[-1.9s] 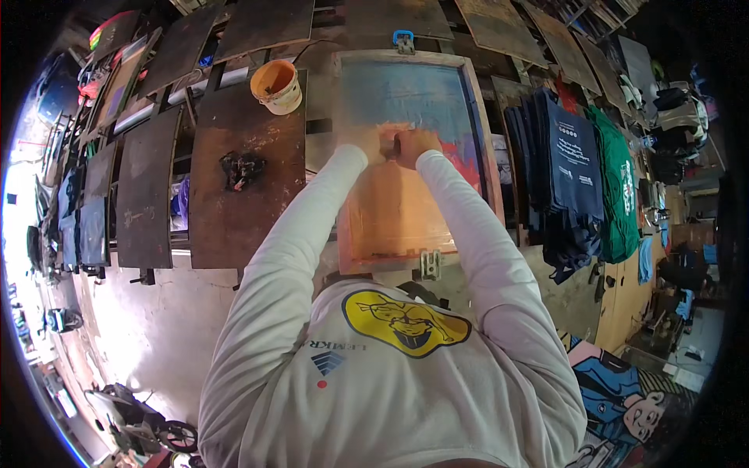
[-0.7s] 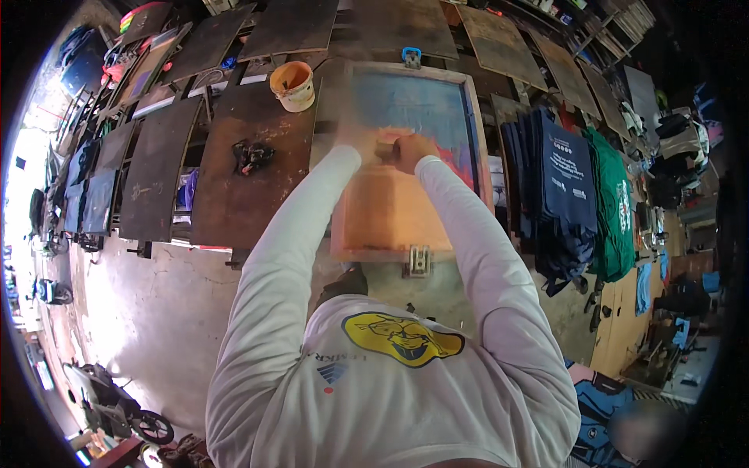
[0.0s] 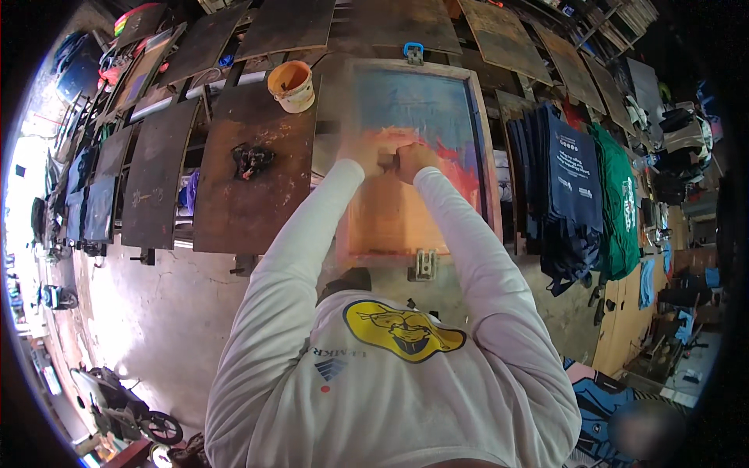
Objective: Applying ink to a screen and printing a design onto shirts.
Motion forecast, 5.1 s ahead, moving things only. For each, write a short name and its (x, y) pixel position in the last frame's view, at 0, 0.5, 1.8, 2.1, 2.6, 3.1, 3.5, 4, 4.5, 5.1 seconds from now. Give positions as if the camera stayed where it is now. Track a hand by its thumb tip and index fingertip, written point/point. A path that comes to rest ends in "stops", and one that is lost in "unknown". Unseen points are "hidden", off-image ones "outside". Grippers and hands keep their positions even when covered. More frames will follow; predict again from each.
wooden squeegee: (387, 160) (386, 208) (391, 215) (387, 140) (386, 187) (389, 204) (410, 184) (410, 202) (420, 202) (452, 199)
left hand: (385, 165)/(378, 149) (380, 218)/(368, 204) (382, 222)/(375, 208) (379, 152)/(371, 139) (378, 195)/(370, 182) (392, 215)/(380, 204) (405, 192)/(399, 179) (400, 204)/(397, 194) (411, 198)/(414, 188) (441, 196)/(449, 186)
right hand: (398, 168)/(404, 161) (398, 215)/(404, 207) (406, 217)/(408, 211) (397, 145)/(401, 142) (399, 190)/(403, 183) (406, 209)/(407, 203) (422, 192)/(426, 186) (420, 218)/(424, 212) (421, 215)/(432, 212) (447, 214)/(455, 216)

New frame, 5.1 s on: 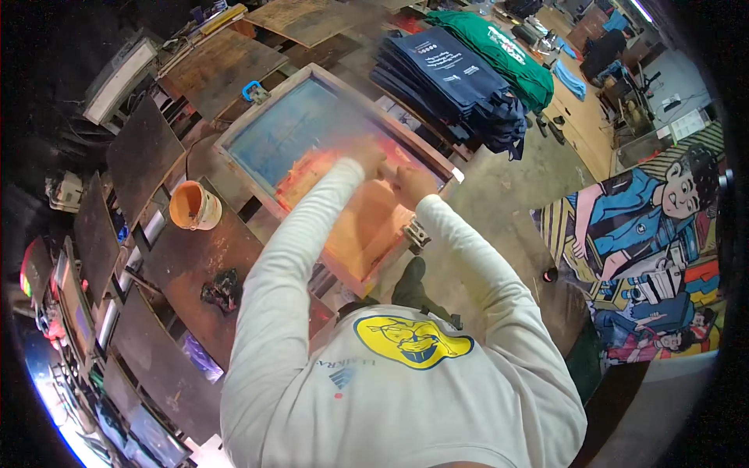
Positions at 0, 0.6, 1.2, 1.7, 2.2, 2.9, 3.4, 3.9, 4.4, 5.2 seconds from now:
wooden squeegee: (387, 171) (354, 212) (402, 169) (355, 211) (371, 184) (335, 209) (369, 235) (368, 237) (360, 230) (356, 213)
left hand: (378, 177)/(376, 164) (348, 209)/(349, 202) (390, 170)/(389, 165) (343, 209)/(344, 204) (362, 187)/(363, 182) (330, 219)/(325, 214) (370, 247)/(358, 241) (364, 243)/(353, 240) (355, 244)/(340, 240) (353, 229)/(341, 220)
right hand: (396, 185)/(401, 180) (367, 222)/(372, 218) (406, 182)/(410, 179) (367, 222)/(368, 214) (380, 200)/(378, 189) (350, 202)/(345, 196) (382, 227)/(377, 222) (382, 230)/(378, 223) (376, 230)/(373, 219) (371, 205)/(368, 201)

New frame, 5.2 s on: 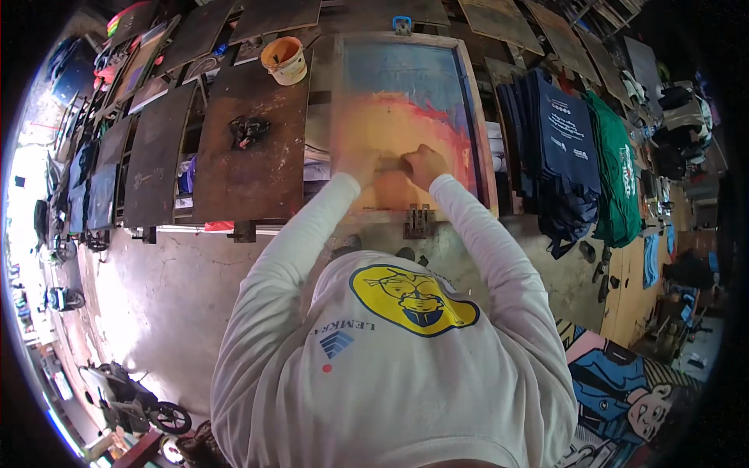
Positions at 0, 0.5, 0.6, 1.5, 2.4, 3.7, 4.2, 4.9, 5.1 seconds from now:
wooden squeegee: (391, 164) (390, 190) (389, 178) (397, 127) (410, 171) (495, 183) (480, 264) (485, 283) (478, 260)
left hand: (378, 173)/(376, 159) (370, 198)/(370, 188) (373, 185)/(373, 173) (391, 127)/(393, 119) (378, 163)/(370, 136) (445, 164)/(430, 133) (445, 209)/(454, 179) (450, 215)/(462, 186) (435, 196)/(444, 170)
right hand: (408, 168)/(408, 164) (407, 197)/(409, 191) (407, 183)/(403, 173) (413, 135)/(412, 129) (420, 193)/(422, 181) (495, 202)/(497, 193) (475, 277)/(482, 270) (478, 297)/(481, 288) (473, 276)/(478, 268)

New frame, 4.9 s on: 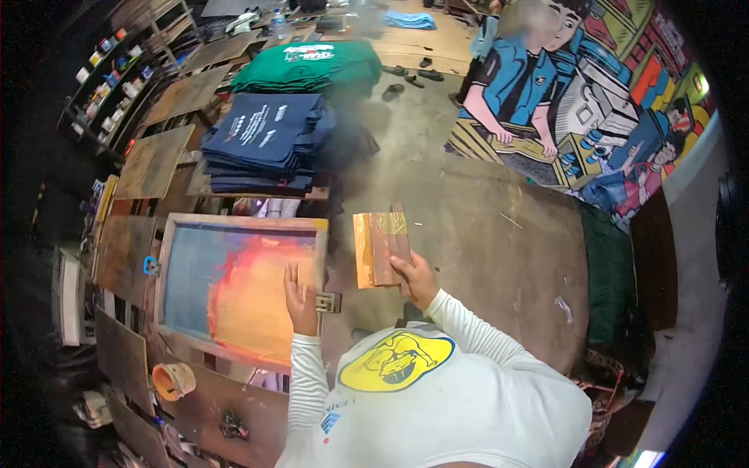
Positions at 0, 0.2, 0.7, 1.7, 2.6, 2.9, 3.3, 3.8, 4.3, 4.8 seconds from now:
wooden squeegee: (382, 248) (358, 254) (330, 215) (253, 305) (259, 325) (262, 325) (270, 323) (248, 341) (251, 329) (255, 314)
left hand: (310, 283)/(288, 263) (291, 295)/(272, 277) (264, 293)/(261, 275) (278, 356)/(263, 362) (260, 340)/(249, 331) (267, 339)/(261, 339) (275, 334)/(268, 337) (271, 336)/(255, 348) (270, 329)/(262, 337) (271, 315)/(259, 322)
right hand: (393, 259)/(387, 250) (371, 263)/(367, 254) (343, 221)/(334, 221) (270, 292)/(255, 288) (263, 312)/(254, 314) (266, 314)/(261, 313) (262, 313)/(259, 315) (235, 334)/(231, 338) (236, 320)/(234, 323) (242, 300)/(240, 304)

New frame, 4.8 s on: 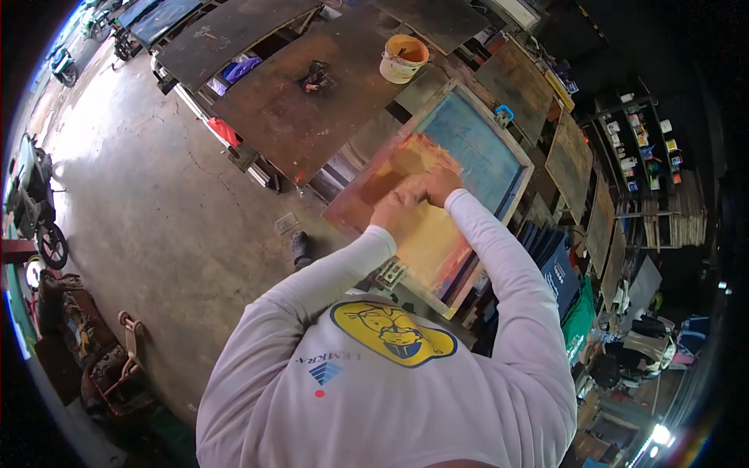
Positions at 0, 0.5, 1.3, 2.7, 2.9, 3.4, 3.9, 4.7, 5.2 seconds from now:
wooden squeegee: (413, 194) (394, 179) (402, 178) (411, 158) (418, 175) (416, 220) (437, 287) (436, 222) (423, 198)
left hand: (404, 212)/(405, 196) (388, 201)/(386, 180) (392, 207)/(393, 188) (401, 177)/(398, 164) (404, 187)/(406, 172) (407, 217)/(417, 211) (448, 287)/(458, 288) (418, 206)/(433, 198) (405, 189)/(412, 176)
right hand: (431, 190)/(429, 185) (411, 170)/(407, 161) (422, 171)/(417, 165) (426, 154)/(424, 150) (435, 176)/(434, 172) (434, 238)/(435, 236) (427, 306)/(429, 306) (441, 243)/(443, 242) (441, 218)/(444, 218)

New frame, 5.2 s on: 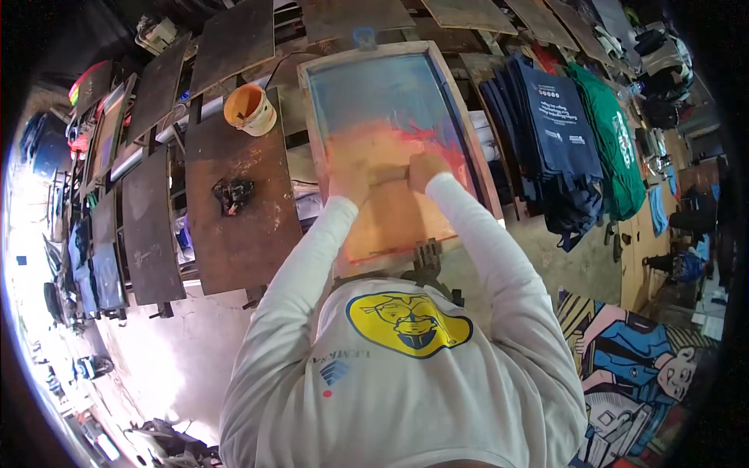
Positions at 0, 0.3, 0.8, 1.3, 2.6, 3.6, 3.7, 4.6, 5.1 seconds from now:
wooden squeegee: (387, 174) (384, 200) (371, 178) (358, 137) (380, 209) (372, 223) (373, 222) (440, 216) (415, 200)
left hand: (369, 184)/(362, 171) (364, 210)/(360, 193) (362, 188)/(350, 179) (347, 150)/(336, 138) (358, 214)/(355, 203) (367, 229)/(353, 223) (371, 230)/(356, 224) (430, 236)/(418, 226) (412, 216)/(395, 212)
right hand: (415, 172)/(418, 168) (410, 197)/(417, 193) (395, 176)/(400, 170) (381, 136)/(387, 131) (403, 204)/(407, 200) (395, 214)/(398, 209) (398, 217)/(401, 211) (455, 204)/(457, 195) (435, 193)/(430, 183)

